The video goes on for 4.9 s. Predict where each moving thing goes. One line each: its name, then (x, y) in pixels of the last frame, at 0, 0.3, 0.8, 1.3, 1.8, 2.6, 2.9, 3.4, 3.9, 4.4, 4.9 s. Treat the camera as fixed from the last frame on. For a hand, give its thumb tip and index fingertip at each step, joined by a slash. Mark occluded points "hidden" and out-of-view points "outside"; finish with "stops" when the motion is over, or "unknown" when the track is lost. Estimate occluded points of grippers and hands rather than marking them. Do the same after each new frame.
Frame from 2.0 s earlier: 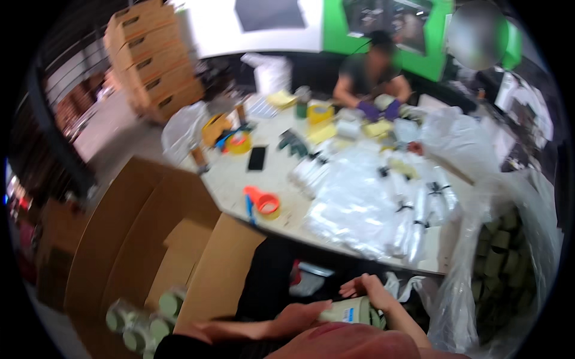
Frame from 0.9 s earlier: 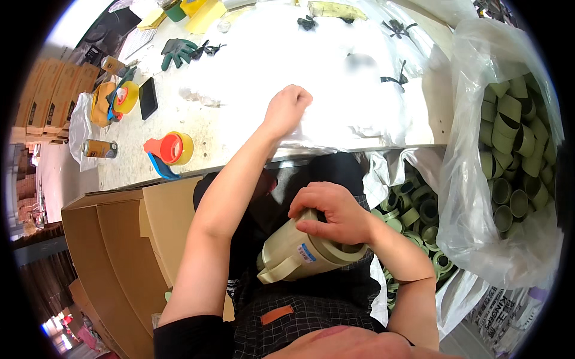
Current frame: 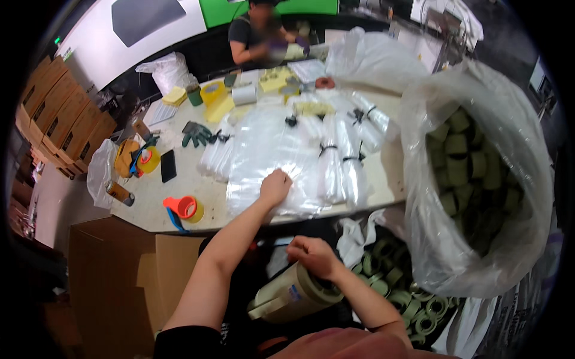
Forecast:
pale green thermos jug: (292, 294) (288, 291) (292, 294) (292, 294) (292, 294) (279, 269) (240, 259) (146, 315) (157, 306) stops
clear plastic bag: (271, 166) (275, 168) (293, 188) (295, 193) (287, 195) (276, 241) (229, 247) (164, 310) hidden hidden hidden
left hand: (291, 180)/(287, 182) (282, 160)/(285, 165) (302, 218)/(303, 220) (304, 221)/(308, 217) (293, 232)/(299, 230) (262, 288)/(248, 270) (235, 296)/(215, 279) (133, 307)/(130, 305) (152, 311)/(146, 310) (188, 282)/(182, 268) (237, 290)/(241, 281)
right hand: (290, 248)/(292, 251) (288, 246)/(290, 244) (307, 232)/(311, 225) (314, 229)/(314, 227) (299, 233)/(302, 223) (311, 282)/(308, 281) (263, 312)/(263, 289) (240, 339)/(224, 325) (282, 275)/(279, 259) (448, 205)/(459, 198) (437, 139)/(439, 129)

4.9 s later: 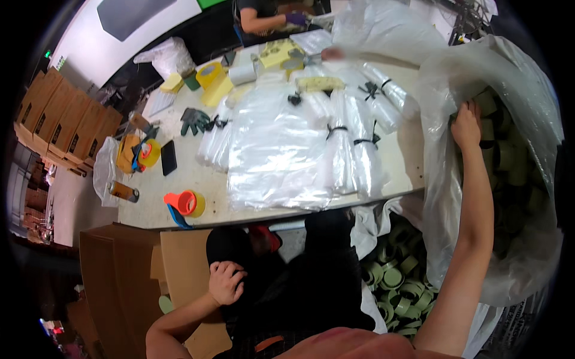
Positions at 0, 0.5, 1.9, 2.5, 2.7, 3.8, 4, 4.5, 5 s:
green plastic cup lid: hidden (448, 143) (322, 256) (322, 255) (352, 246) (492, 223) (395, 254) (380, 294) (408, 319)
pale green thermos jug: (267, 35) (267, 35) (267, 35) (227, 142) (216, 159) (263, 206) (294, 253) (342, 288) (390, 292)
left hand: (242, 285)/(245, 276) (242, 286)/(245, 277) (210, 115)/(195, 116) (210, 137)/(209, 137) (210, 168)/(207, 161) (214, 199)/(225, 190) (235, 226)/(249, 217) (302, 280)/(301, 268) (323, 283)/(324, 267)
right hand: (459, 119)/(462, 106) (427, 171)/(440, 153) (319, 270)/(325, 237) (319, 270)/(328, 236) (359, 256)/(386, 229) (512, 220)/(502, 207) (414, 269)/(413, 230) (392, 290)/(387, 273) (422, 309)/(408, 303)

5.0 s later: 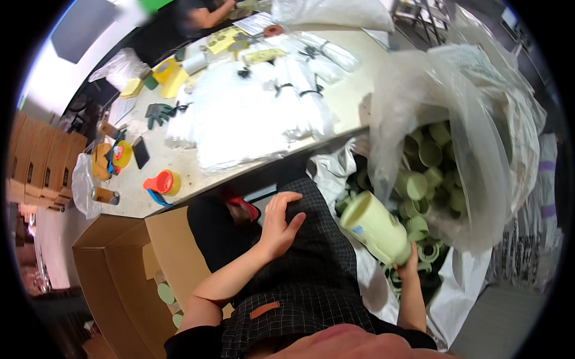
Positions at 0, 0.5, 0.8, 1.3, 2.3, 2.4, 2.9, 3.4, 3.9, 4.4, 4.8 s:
pale green thermos jug: (376, 228) (387, 260) (387, 260) (387, 260) (387, 260) (387, 260) hidden hidden hidden hidden hidden
large plastic-lined sack of green lids: (445, 148) (445, 148) (471, 124) (481, 52) (421, 36) (429, 27) (434, 37) (446, 52) (438, 51) outside hidden
left hand: (304, 214)/(301, 198) (311, 173)/(307, 151) (406, 130)/(398, 71) (452, 93)/(453, 79) outside (369, 1)/outside outside (392, 15)/(383, 14) (399, 38)/(391, 23) outside unknown
right hand: (413, 242)/(398, 240) (453, 256)/(474, 270) (501, 229)/(513, 239) (528, 107)/(538, 115) outside (459, 22)/(484, 10) (479, 25)/(478, 32) (503, 62)/(508, 50) (482, 71)/(482, 71) unknown

